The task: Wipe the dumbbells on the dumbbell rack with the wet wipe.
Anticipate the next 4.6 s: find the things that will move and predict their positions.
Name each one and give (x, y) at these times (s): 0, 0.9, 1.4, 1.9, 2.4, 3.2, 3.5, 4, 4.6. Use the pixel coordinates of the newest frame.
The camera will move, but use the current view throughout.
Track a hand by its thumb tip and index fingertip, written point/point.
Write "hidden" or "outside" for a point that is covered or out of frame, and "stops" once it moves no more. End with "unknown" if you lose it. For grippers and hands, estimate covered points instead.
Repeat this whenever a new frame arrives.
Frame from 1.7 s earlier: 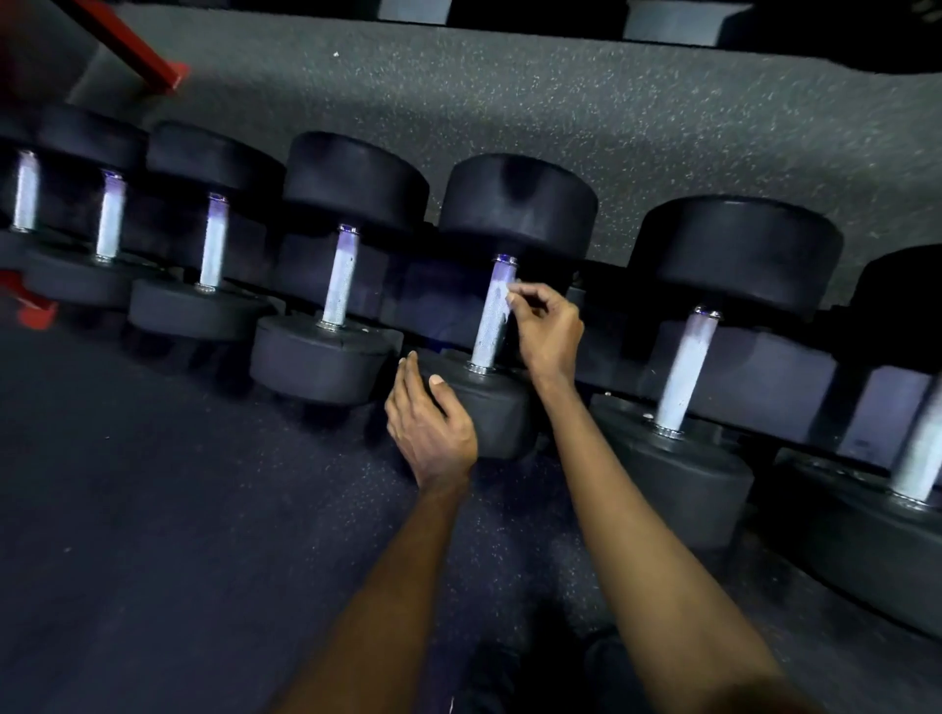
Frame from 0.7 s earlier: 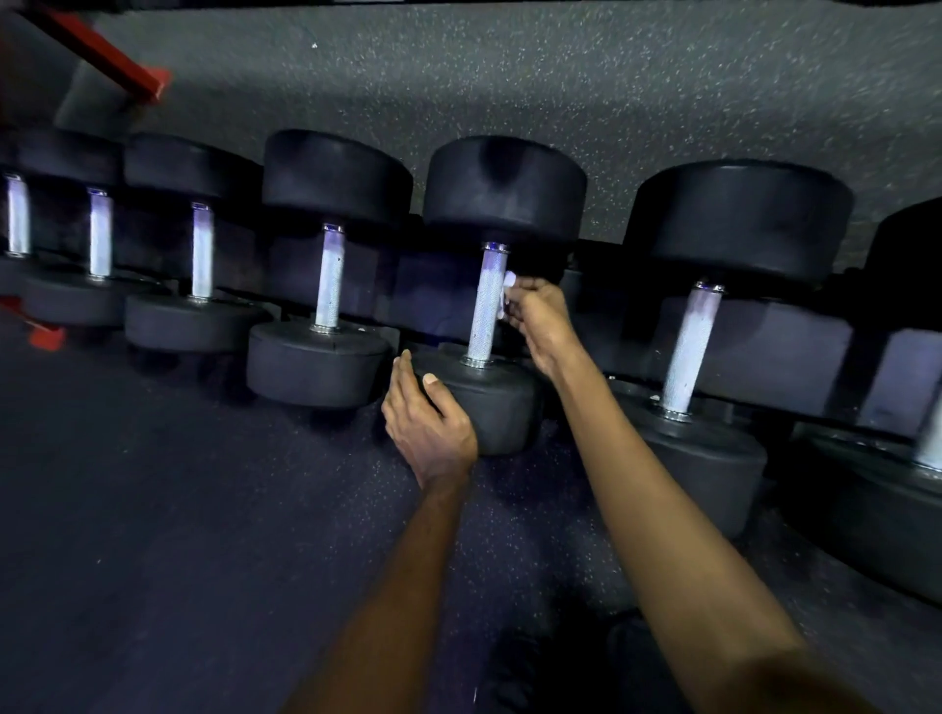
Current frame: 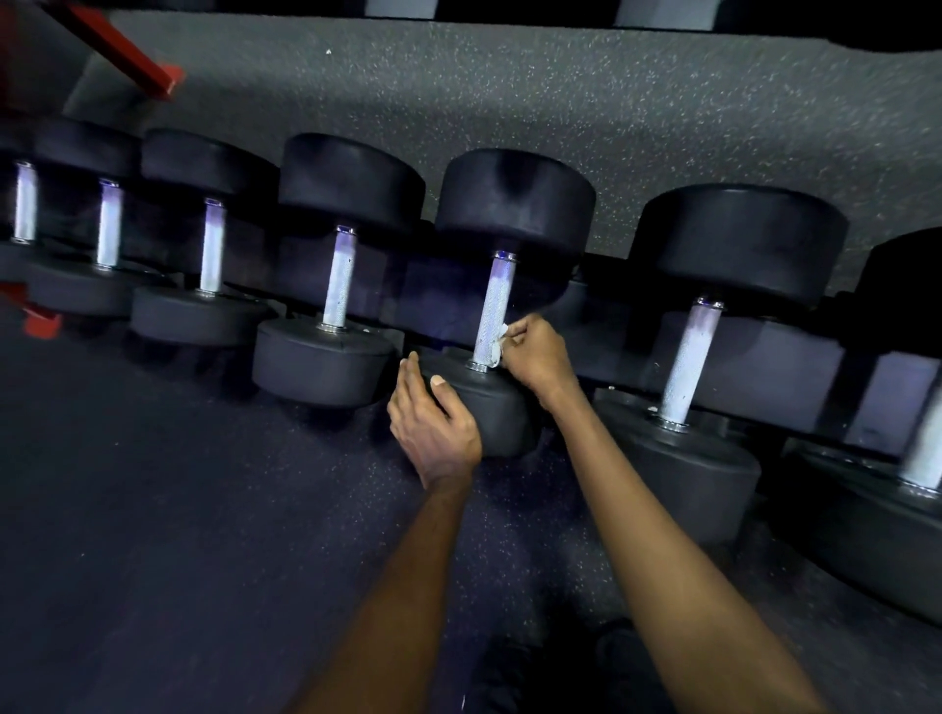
small white wet wipe: (497, 346) (432, 317) (316, 309) (316, 321) (313, 320) (312, 316) (312, 307) (321, 255) (319, 286)
left hand: (433, 379)/(414, 360) (294, 340)/(264, 326) (275, 340)/(257, 326) (280, 341)/(259, 326) (282, 340)/(262, 325) (270, 337)/(258, 321) (272, 338)/(260, 321) (278, 339)/(265, 322) (280, 341)/(261, 321)
right hand: (503, 343)/(502, 341) (439, 309)/(431, 310) (327, 305)/(326, 305) (323, 320)/(320, 313) (320, 318)/(319, 312) (322, 310)/(319, 304) (321, 293)/(317, 291) (338, 274)/(330, 251) (337, 311)/(327, 307)

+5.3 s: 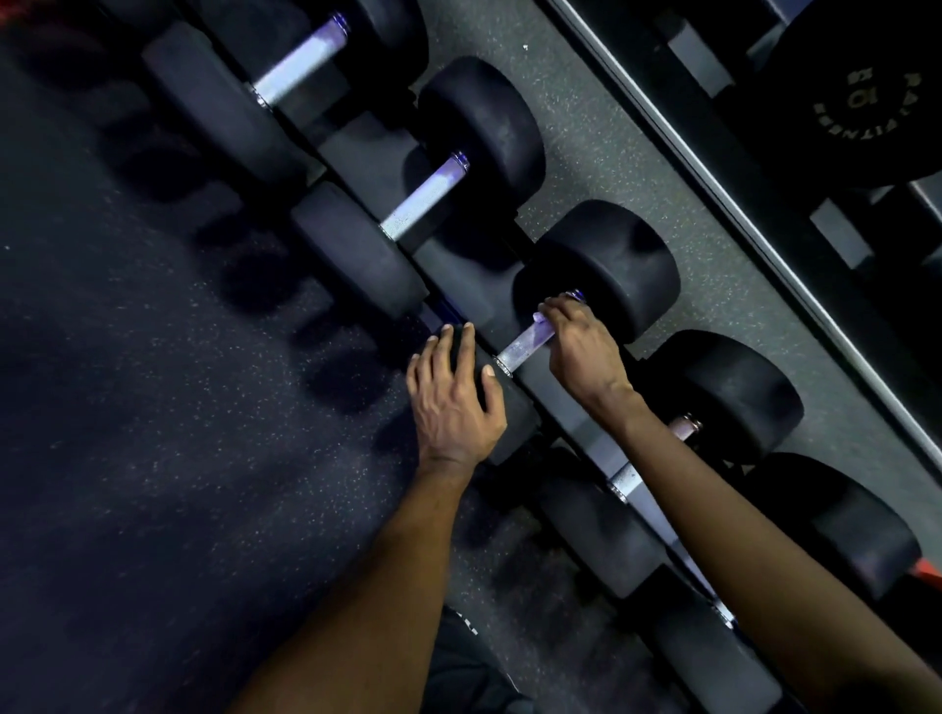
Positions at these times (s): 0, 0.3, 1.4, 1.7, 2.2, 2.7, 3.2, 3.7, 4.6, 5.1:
small white wet wipe: (540, 317) (550, 317) (530, 359) (528, 358) (544, 343) (560, 326) (570, 317) (573, 321) (453, 226) (383, 218)
left hand: (483, 370)/(461, 328) (482, 371)/(462, 328) (482, 369)/(464, 330) (478, 368)/(464, 330) (480, 368)/(464, 331) (479, 369)/(464, 331) (478, 369)/(463, 330) (480, 367)/(463, 331) (349, 193)/(323, 176) (339, 199)/(325, 174)
right hand: (559, 340)/(544, 309) (561, 328)/(556, 313) (523, 370)/(529, 359) (521, 375)/(514, 355) (526, 356)/(526, 336) (569, 325)/(571, 322) (551, 326)/(567, 314) (584, 326)/(585, 322) (465, 228)/(458, 219) (398, 226)/(390, 213)

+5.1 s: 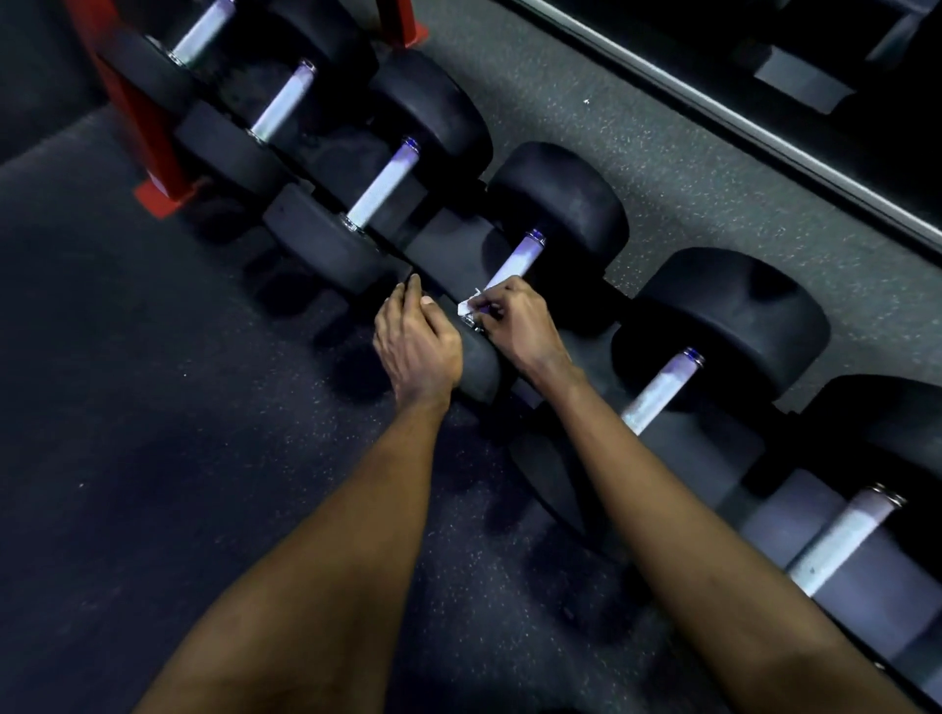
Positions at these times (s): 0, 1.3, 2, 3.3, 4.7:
small white wet wipe: (468, 308) (479, 296) (494, 280) (476, 299) (535, 267)
right hand: (483, 313)/(474, 302) (486, 290)/(486, 291) (507, 291)/(491, 268) (492, 303)/(486, 291) (528, 280)/(529, 265)

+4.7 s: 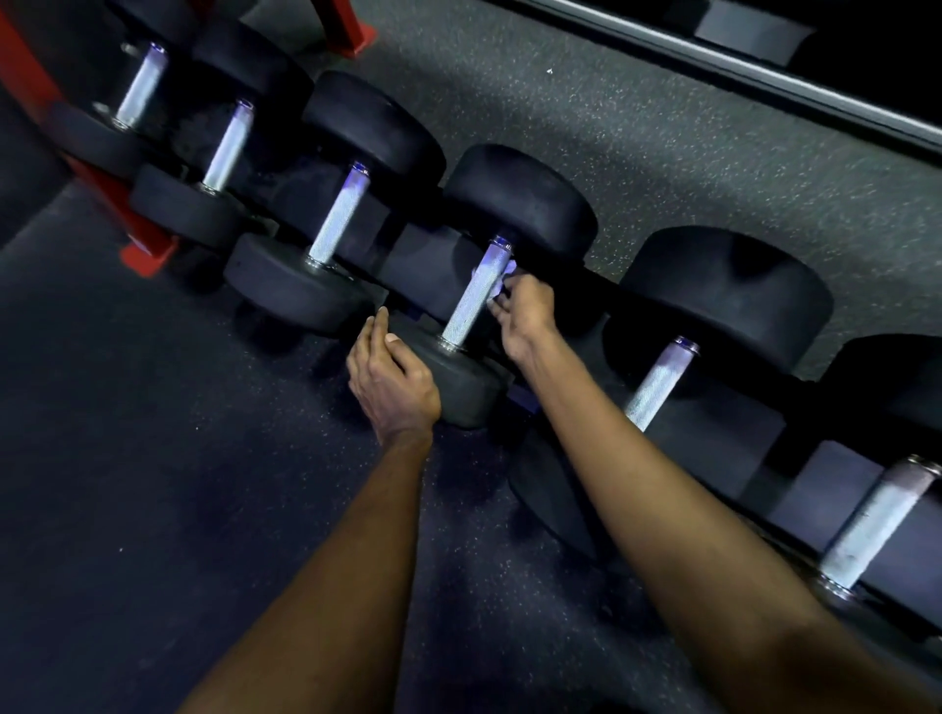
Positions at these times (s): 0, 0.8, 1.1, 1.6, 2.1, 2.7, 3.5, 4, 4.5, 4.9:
small white wet wipe: (505, 274) (478, 327) (463, 337) (462, 328) (463, 335) (448, 309) (443, 306) (440, 303) (308, 240) (308, 246)
left hand: (389, 339)/(382, 313) (390, 339)/(382, 311) (390, 338)/(382, 312) (389, 338)/(381, 311) (391, 339)/(382, 313) (386, 332)/(384, 311) (338, 300)/(254, 231) (313, 273)/(256, 234) (240, 243)/(234, 234) (239, 238)/(239, 235)
right hand: (501, 288)/(497, 274) (469, 346)/(465, 334) (463, 339)/(476, 331) (468, 354)/(442, 330) (465, 333)/(473, 334) (459, 312)/(453, 310) (456, 314)/(451, 316) (446, 300)/(436, 294) (319, 229)/(310, 224) (322, 239)/(314, 233)

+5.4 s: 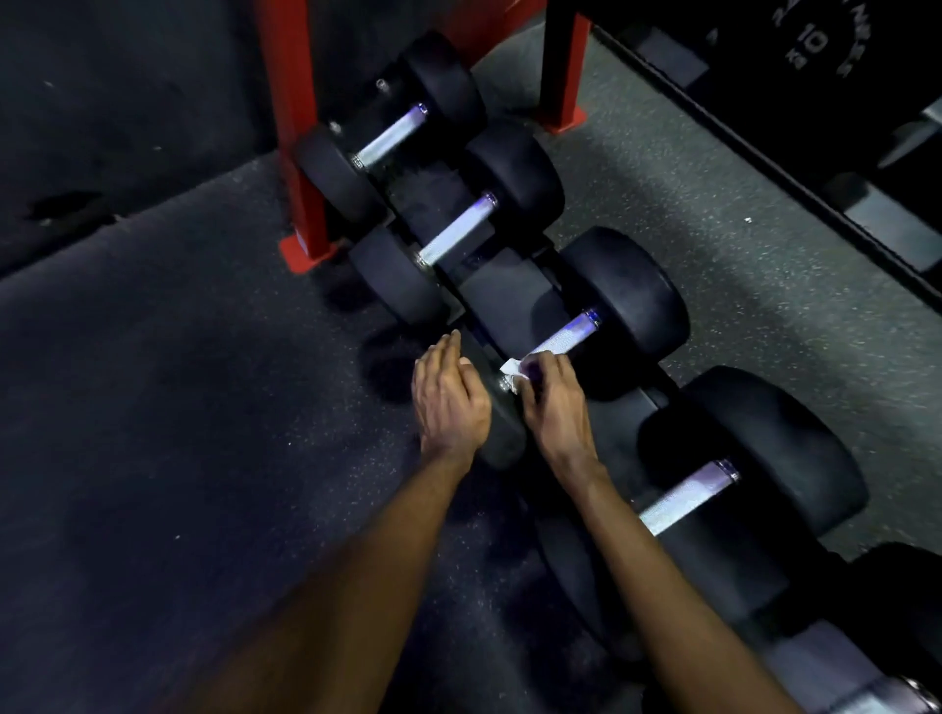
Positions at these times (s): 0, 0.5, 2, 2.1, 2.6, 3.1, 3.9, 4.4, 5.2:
small white wet wipe: (512, 369) (525, 380) (518, 359) (516, 362) (533, 381) (529, 345) (530, 356) (522, 360) (543, 377)
right hand: (527, 380)/(528, 370) (520, 391)/(514, 369) (521, 374)/(518, 367) (529, 370)/(525, 359) (533, 390)/(530, 376) (540, 357)/(537, 344) (543, 367)/(537, 353) (541, 366)/(539, 359) (539, 385)/(533, 370)

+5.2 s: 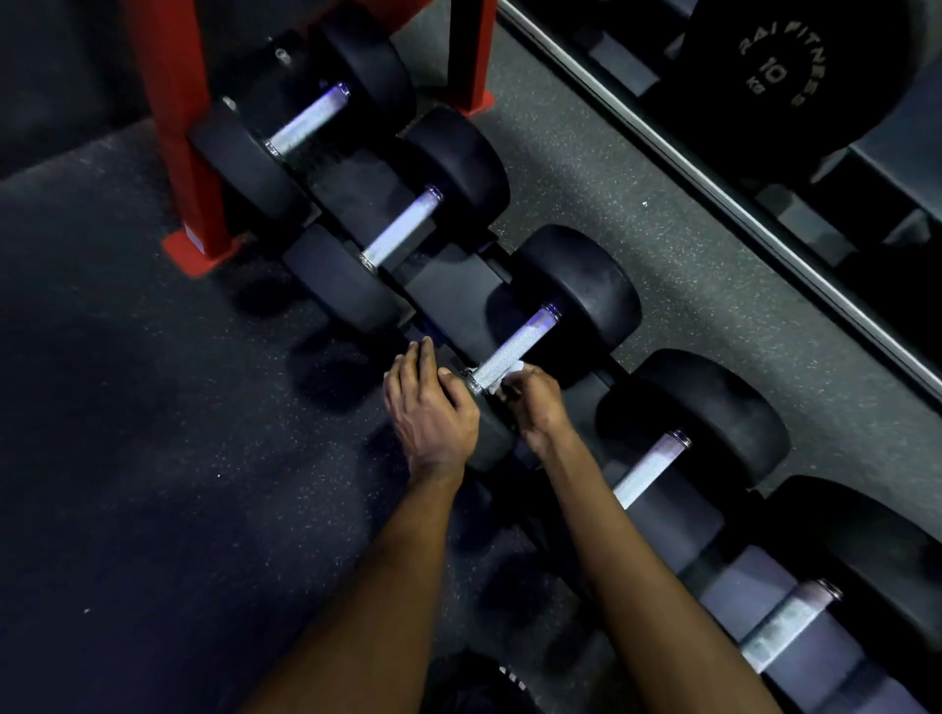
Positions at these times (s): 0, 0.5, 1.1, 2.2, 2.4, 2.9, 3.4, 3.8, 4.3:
small white wet wipe: (509, 374) (504, 340) (532, 323) (501, 333) (493, 343) (507, 375) (489, 387) (497, 374) (434, 285)
left hand: (440, 374)/(420, 345) (440, 374)/(420, 347) (440, 373)/(421, 345) (441, 375)/(424, 343) (441, 376)/(424, 344) (442, 375)/(425, 344) (442, 375)/(426, 344) (444, 372)/(427, 344) (390, 300)/(316, 244)
right hand: (505, 382)/(500, 368) (515, 360)/(503, 342) (527, 360)/(540, 315) (524, 368)/(516, 333) (517, 374)/(507, 339) (494, 387)/(484, 375) (492, 387)/(499, 387) (503, 372)/(509, 368) (443, 290)/(440, 278)

